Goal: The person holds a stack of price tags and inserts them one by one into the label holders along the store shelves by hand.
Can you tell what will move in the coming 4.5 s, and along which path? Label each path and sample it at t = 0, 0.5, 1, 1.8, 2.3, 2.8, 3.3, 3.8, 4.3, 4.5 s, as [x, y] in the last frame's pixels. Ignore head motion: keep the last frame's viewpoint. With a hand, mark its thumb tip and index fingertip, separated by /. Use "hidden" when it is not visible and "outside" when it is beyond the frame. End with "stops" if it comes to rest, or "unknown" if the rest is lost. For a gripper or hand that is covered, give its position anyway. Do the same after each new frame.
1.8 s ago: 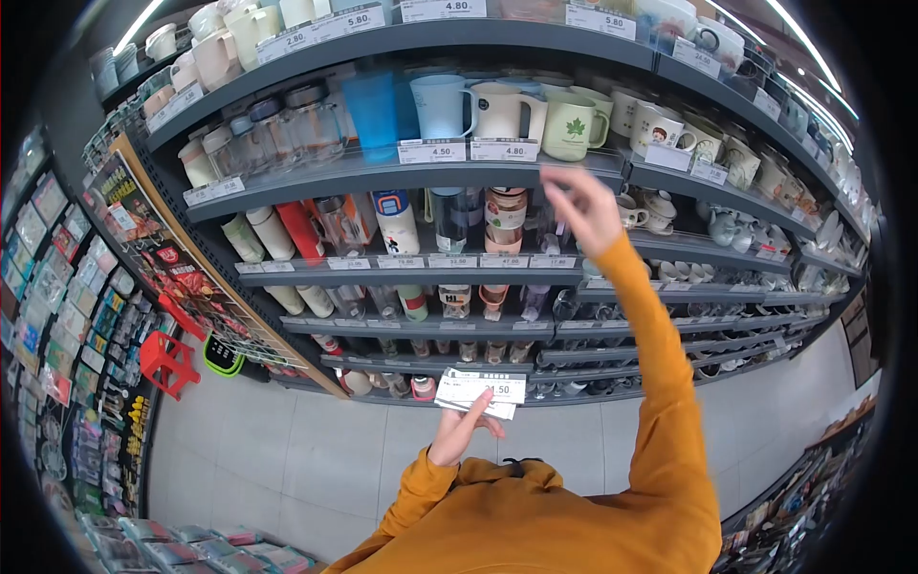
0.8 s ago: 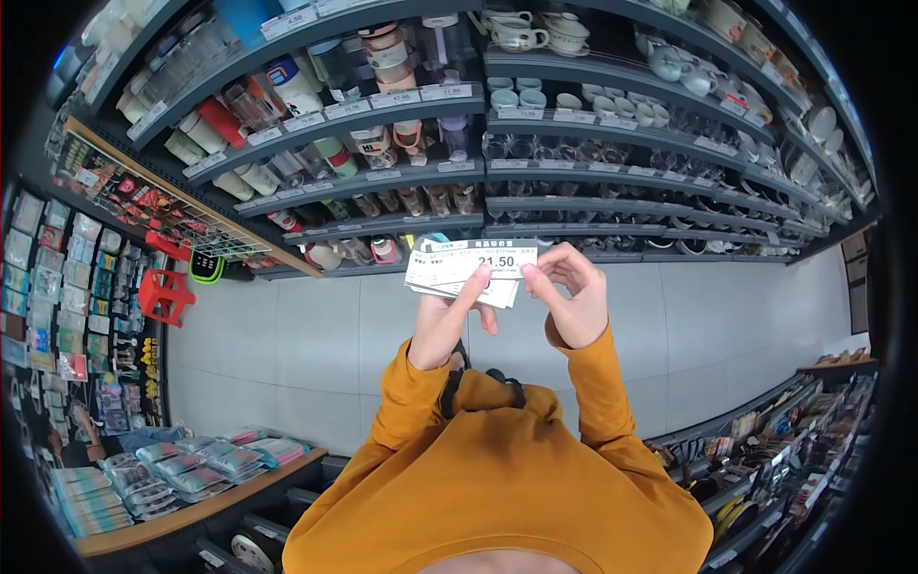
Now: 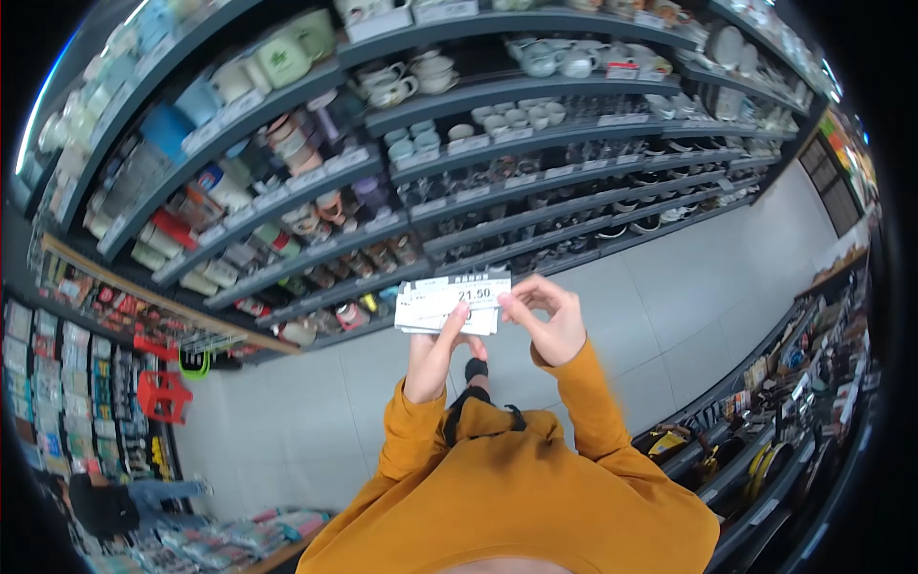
stack of white price tags: [448, 309] [553, 243] [728, 231] [784, 242] [816, 221] [819, 210] [800, 166] [798, 154] stops
white 21.50 price tag: [460, 294] [564, 235] [737, 236] [790, 243] [819, 226] [821, 212] [803, 169] [785, 130] [772, 127] [773, 129]
left hand: [460, 306]/[474, 302] [564, 244]/[568, 244] [735, 237]/[733, 242] [789, 245]/[787, 250] [819, 224]/[817, 229] [822, 211]/[820, 215] [804, 167]/[802, 170] [801, 156]/[798, 154] stops
right hand: [504, 301]/[505, 303] [600, 242]/[600, 232] [748, 256]/[752, 247] [800, 250]/[800, 242] [823, 232]/[823, 228] [826, 216]/[824, 213] [808, 173]/[806, 172] [788, 133]/[787, 132] [776, 127]/[774, 127] [776, 128]/[774, 128]

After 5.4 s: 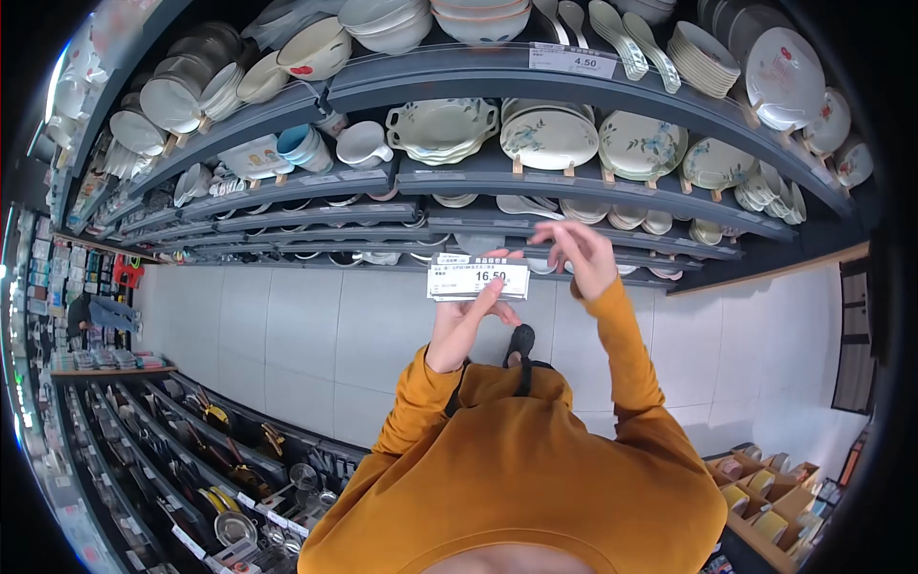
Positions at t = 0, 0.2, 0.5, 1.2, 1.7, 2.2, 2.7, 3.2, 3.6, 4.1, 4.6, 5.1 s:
stack of white price tags: [478, 280] [433, 308] [340, 358] [288, 384] [318, 338] [315, 287] [225, 316] [182, 310] [190, 278] [199, 268] [193, 270] [168, 274]
white 16.50 price tag: [479, 278] [441, 301] [356, 346] [306, 371] [343, 323] [340, 276] [244, 300] [237, 201] [269, 183] stops
white 1.80 price tag: hidden hidden hidden hidden hidden hidden hidden [182, 310] [190, 277] [199, 268] [193, 270] [168, 273]
left hand: [497, 281]/[500, 255] [450, 313]/[461, 285] [354, 367]/[367, 350] [299, 391]/[308, 388] [330, 346]/[341, 340] [325, 288]/[336, 281] [224, 318]/[237, 310] [180, 309]/[189, 297] [188, 276]/[197, 264] [197, 266]/[209, 257] [191, 269]/[202, 260] [167, 274]/[175, 262]
right hand: [556, 232]/[541, 228] [494, 305]/[490, 287] [380, 371]/[381, 352] [310, 395]/[315, 383] [355, 342]/[361, 326] [351, 273]/[354, 255] [235, 304]/[240, 295] [231, 213]/[236, 206] [269, 184]/[271, 180] [265, 180]/[268, 176] [262, 185]/[266, 183] [195, 227]/[198, 220]

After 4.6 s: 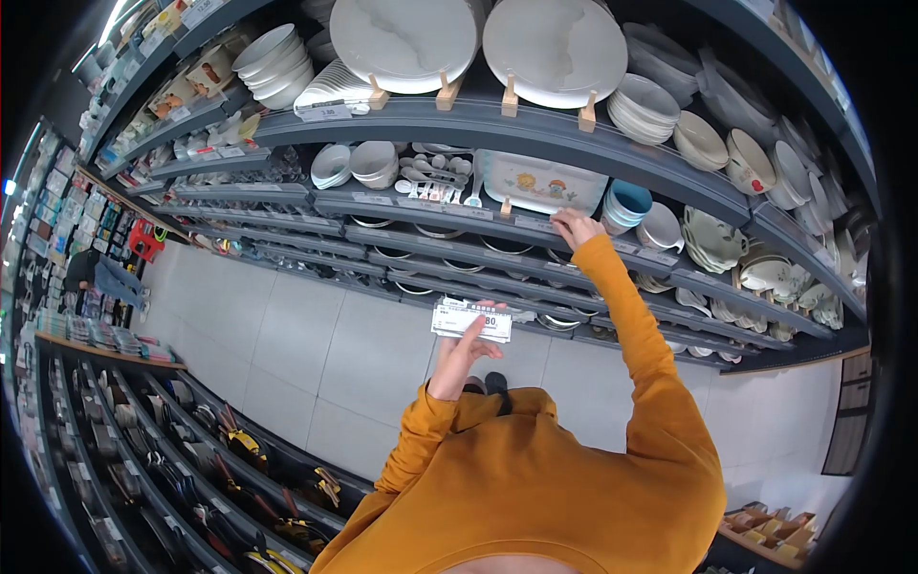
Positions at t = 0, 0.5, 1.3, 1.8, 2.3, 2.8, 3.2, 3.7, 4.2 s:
stack of white price tags: [472, 320] [425, 316] [232, 410] [223, 414] [242, 412] [268, 399] [235, 379] [180, 353] [180, 329]
white 1.80 price tag: [473, 320] [428, 316] [237, 409] [227, 412] [255, 408] [289, 395] [249, 376] [189, 346] [193, 323]
left hand: [481, 320]/[490, 307] [439, 319]/[445, 298] [238, 419]/[246, 398] [227, 422]/[235, 404] [244, 415]/[258, 411] [272, 402]/[284, 399] [234, 379]/[248, 379] [179, 351]/[189, 349] [179, 329]/[189, 330]
right hand: [557, 224]/[556, 222] [515, 255]/[511, 244] [253, 417]/[261, 415] [240, 424]/[245, 415] [273, 417]/[283, 415] [299, 406]/[313, 408] [255, 386]/[266, 392] [190, 350]/[198, 349] [197, 335]/[205, 330]

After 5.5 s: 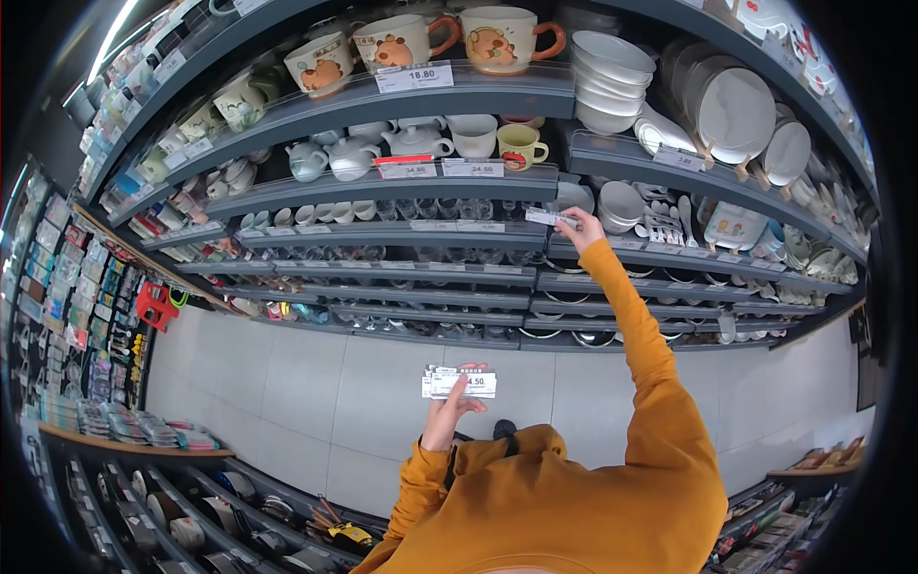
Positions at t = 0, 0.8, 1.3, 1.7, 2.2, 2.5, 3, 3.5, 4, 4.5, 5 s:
white 1.80 price tag: [549, 218] [548, 215] [544, 217] [544, 216] [544, 217] [541, 218] [532, 222] stops
right hand: [557, 223]/[560, 217] [554, 218]/[556, 209] [553, 220]/[554, 210] [552, 218]/[553, 209] [551, 218]/[552, 210] [548, 220]/[550, 213] [540, 226]/[541, 216] [559, 228]/[556, 220] stops

